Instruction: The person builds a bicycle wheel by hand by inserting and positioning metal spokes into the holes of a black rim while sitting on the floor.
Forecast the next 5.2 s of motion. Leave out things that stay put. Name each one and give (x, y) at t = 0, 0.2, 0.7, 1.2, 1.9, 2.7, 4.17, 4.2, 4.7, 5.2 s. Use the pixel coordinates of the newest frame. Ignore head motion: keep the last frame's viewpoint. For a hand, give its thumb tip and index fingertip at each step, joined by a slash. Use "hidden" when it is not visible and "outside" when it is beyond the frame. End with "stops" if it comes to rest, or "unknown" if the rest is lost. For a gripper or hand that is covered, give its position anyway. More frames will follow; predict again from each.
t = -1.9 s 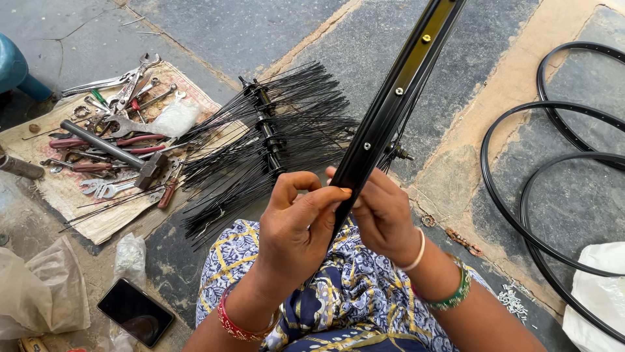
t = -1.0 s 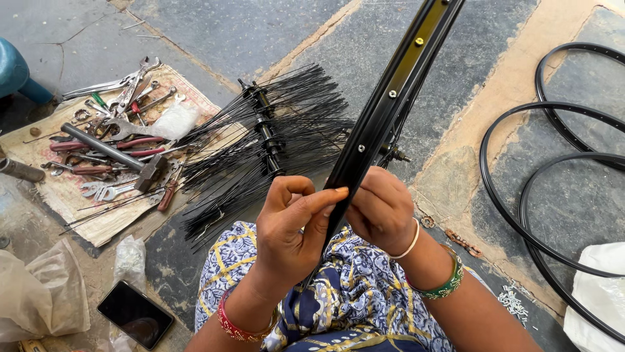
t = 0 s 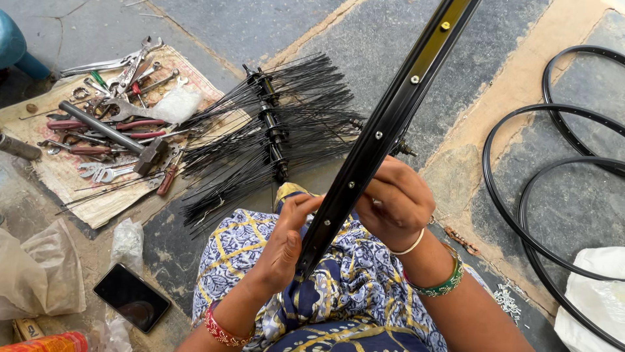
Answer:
black spoked bicycle wheel: (383, 132) (382, 137) (396, 130) (381, 134) (383, 137) (386, 135) (365, 127) (367, 127) (385, 134) (400, 139)
left hand: (291, 235)/(321, 198) (293, 241)/(327, 213) (321, 240)/(332, 224) (326, 229)/(344, 213) (340, 194)/(350, 170) (360, 202)/(374, 178) (351, 201)/(361, 185) (353, 201)/(362, 187) (365, 218)/(360, 184) (361, 219)/(360, 199)
right hand: (352, 177)/(359, 177) (349, 173)/(365, 181) (372, 159)/(359, 154) (368, 141)/(380, 145) (482, 295)/(504, 295) (478, 288)/(487, 298) (359, 194)/(327, 159) (361, 196)/(327, 159) (333, 211)/(326, 172) (342, 223)/(339, 186)

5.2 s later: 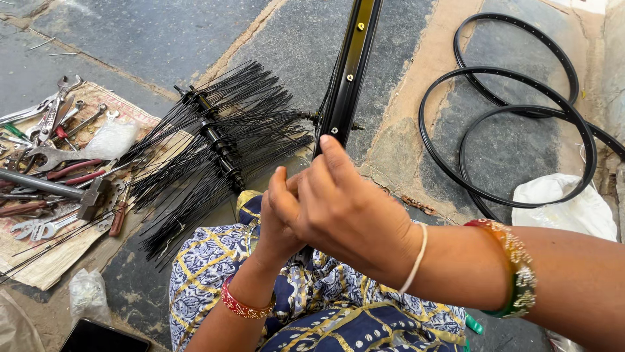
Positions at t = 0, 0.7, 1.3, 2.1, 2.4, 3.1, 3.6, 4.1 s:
black spoked bicycle wheel: (337, 117) (323, 119) (341, 102) (343, 99) (343, 99) (348, 100) (349, 98) (338, 103)
left hand: (322, 198)/(318, 181) (303, 175)/(289, 161) (313, 180)/(313, 169) (315, 179)/(313, 167) (316, 175)/(312, 164) (316, 174)/(308, 165) (309, 168)/(305, 157) (306, 193)/(275, 163)
right hand: (301, 202)/(290, 168) (361, 146)/(353, 126) (315, 174)/(319, 164) (315, 171)/(320, 163) (311, 163)/(321, 154) (304, 162)/(319, 156) (316, 157)/(318, 147) (317, 148)/(338, 121)

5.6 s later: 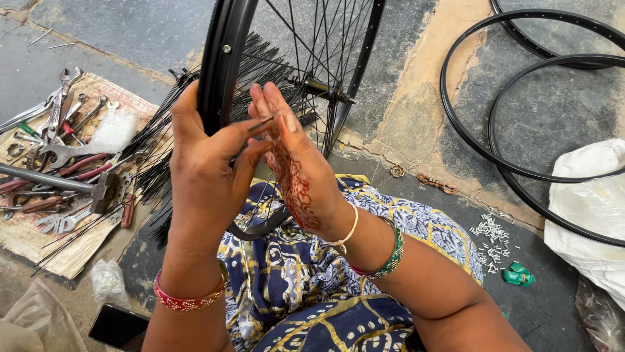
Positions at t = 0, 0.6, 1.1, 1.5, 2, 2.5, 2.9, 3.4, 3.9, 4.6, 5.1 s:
black spoked bicycle wheel: (293, 93) (294, 90) (292, 90) (290, 93) (287, 96) (259, 103) (291, 107) (294, 112) (253, 125) (257, 126) (264, 120)
left hand: (264, 144)/(257, 120) (271, 131)/(256, 120) (276, 132)/(262, 121) (258, 126)/(245, 115) (251, 123)/(237, 113) (248, 135)/(235, 125) (264, 164)/(258, 114) (272, 183)/(280, 149) (238, 196)/(246, 159) (248, 203)/(260, 169) (260, 192)/(271, 162)
right hand: (291, 117)/(264, 86) (296, 171)/(295, 168) (316, 133)/(319, 119) (311, 181)/(311, 181) (291, 242)/(294, 231) (282, 192)/(277, 190) (296, 143)/(289, 139) (295, 154)/(288, 133) (464, 220)/(491, 220) (472, 216)/(481, 208) (361, 199)/(344, 193)

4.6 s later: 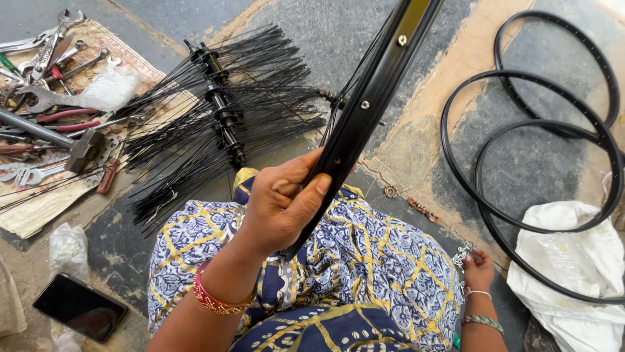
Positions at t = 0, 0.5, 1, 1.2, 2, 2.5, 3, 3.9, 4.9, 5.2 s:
black spoked bicycle wheel: (356, 112) (356, 109) (351, 96) (348, 97) (359, 105) (366, 108) (366, 112) (371, 102) (366, 102) (372, 102)
left hand: (328, 183)/(342, 153) (332, 176)/(344, 149) (333, 183)/(348, 161) (331, 185)/(342, 155) (338, 199)/(333, 185) (334, 199)/(329, 197) (330, 201)/(326, 200) (328, 178)/(315, 151) (318, 181)/(324, 164) (310, 195)/(289, 167)
right hand: (463, 241)/(472, 236) (443, 200)/(436, 191) (329, 179)/(314, 168) (339, 168)/(314, 158) (309, 191)/(319, 181) (312, 201)/(317, 177) (313, 209)/(306, 172) (342, 175)/(327, 157) (326, 175)/(328, 164) (327, 158)/(345, 166)

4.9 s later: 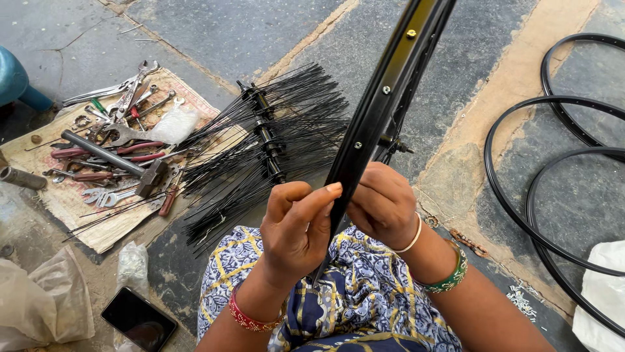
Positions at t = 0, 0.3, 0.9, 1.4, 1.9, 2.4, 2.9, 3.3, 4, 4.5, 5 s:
black spoked bicycle wheel: (373, 127) (379, 127) (377, 127) (384, 126) (365, 131) (359, 124) (366, 126) (360, 140) (360, 140) (352, 134) (351, 133)
left hand: (330, 199)/(334, 183) (322, 211)/(304, 185) (314, 233)/(328, 217) (320, 225)/(329, 208) (321, 223)/(335, 209) (306, 197)/(321, 187) (312, 198)/(327, 189) (330, 207)/(345, 194) (340, 206)/(349, 182) (345, 208)/(353, 185) (351, 203)/(353, 201)
right hand: (338, 193)/(339, 183) (340, 178)/(356, 185) (363, 159)/(359, 153) (368, 167)/(360, 154) (362, 139)/(368, 140) (483, 199)/(486, 186) (497, 305)/(507, 312) (499, 306)/(505, 311) (419, 234)/(401, 225) (349, 210)/(333, 199) (337, 215)/(321, 197)

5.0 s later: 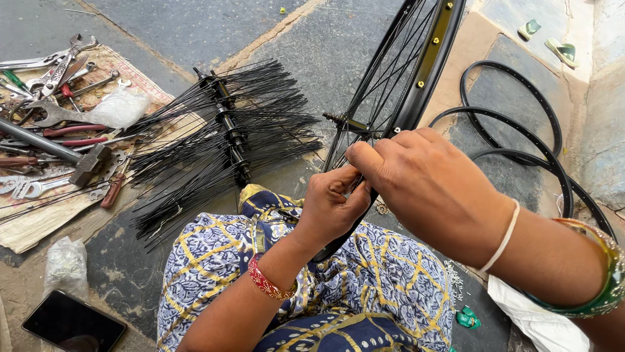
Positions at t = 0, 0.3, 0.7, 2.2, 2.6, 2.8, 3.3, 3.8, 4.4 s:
black spoked bicycle wheel: (386, 115) (382, 120) (380, 122) (385, 115) (382, 122) (383, 123) (387, 128) (389, 127) (393, 120)
left hand: (369, 182)/(368, 181) (372, 189)/(372, 164) (372, 190)/(375, 164) (375, 180)/(379, 172) (375, 190)/(372, 178) (371, 196)/(365, 189) (372, 200)/(368, 187) (360, 198)/(357, 188) (357, 176)/(356, 168)
right hand: (383, 181)/(369, 165) (366, 194)/(368, 180) (370, 192)/(377, 189) (394, 174)/(376, 157) (362, 192)/(367, 183) (364, 199)/(368, 190) (358, 198)/(370, 192) (349, 193)/(361, 183) (372, 171)/(366, 154)

